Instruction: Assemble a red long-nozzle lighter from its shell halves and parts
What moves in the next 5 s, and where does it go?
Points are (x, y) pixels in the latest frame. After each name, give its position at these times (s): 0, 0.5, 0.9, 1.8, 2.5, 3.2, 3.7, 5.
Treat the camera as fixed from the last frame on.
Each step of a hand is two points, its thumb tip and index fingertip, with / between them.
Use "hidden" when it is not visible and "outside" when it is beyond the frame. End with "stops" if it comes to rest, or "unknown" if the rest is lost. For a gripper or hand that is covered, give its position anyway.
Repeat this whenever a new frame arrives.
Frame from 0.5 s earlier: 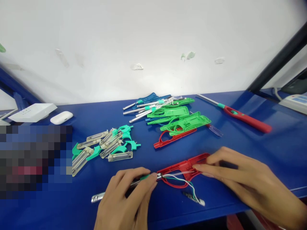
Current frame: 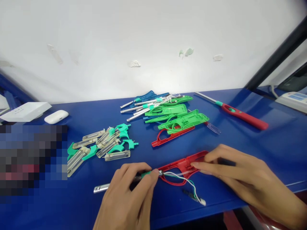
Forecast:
metal nozzle tube with teal collar and wires: (129, 181) (129, 184) (129, 185) (129, 186) (129, 186) (129, 191) stops
red lighter shell half: (185, 167) (185, 170) (187, 169) (186, 171) (186, 172) (189, 169) (191, 169) (185, 175)
left hand: (145, 181)/(157, 174) (143, 180)/(157, 175) (144, 180)/(158, 179) (143, 182)/(157, 178) (142, 183)/(156, 175) (141, 185)/(157, 177) (140, 187)/(157, 179) (144, 187)/(157, 178)
right hand: (212, 169)/(191, 167) (185, 187)/(171, 173) (177, 191)/(162, 173) (182, 199)/(165, 183) (182, 191)/(166, 175) (192, 197)/(166, 181) (190, 200)/(167, 180) (183, 199)/(167, 179)

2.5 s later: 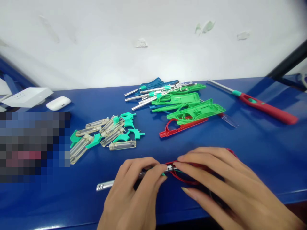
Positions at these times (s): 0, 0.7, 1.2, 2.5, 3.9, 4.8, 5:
red lighter shell half: (199, 166) (202, 163) (203, 162) (197, 169) (192, 161) stops
right hand: (192, 186)/(176, 168) (202, 191)/(175, 174) (200, 194)/(177, 173) (193, 194)/(177, 173) (188, 179)/(175, 156) (190, 179)/(175, 158) (190, 180)/(174, 160)

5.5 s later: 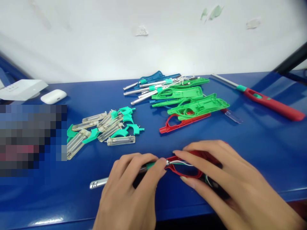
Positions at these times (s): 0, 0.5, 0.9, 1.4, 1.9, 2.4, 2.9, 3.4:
red lighter shell half: (193, 161) (194, 161) (194, 161) (192, 163) (193, 166) (195, 168) (198, 168) (197, 166)
left hand: (143, 171)/(163, 162) (143, 170)/(165, 163) (144, 173)/(165, 162) (145, 172)/(162, 163) (147, 173)/(162, 162) (144, 174)/(162, 164) (158, 186)/(163, 164) (148, 177)/(164, 163)
right hand: (189, 177)/(174, 157) (189, 178)/(175, 156) (186, 177)/(173, 156) (205, 183)/(194, 159) (211, 177)/(196, 163) (208, 175)/(198, 163) (195, 168)/(199, 166) (194, 159)/(194, 160)

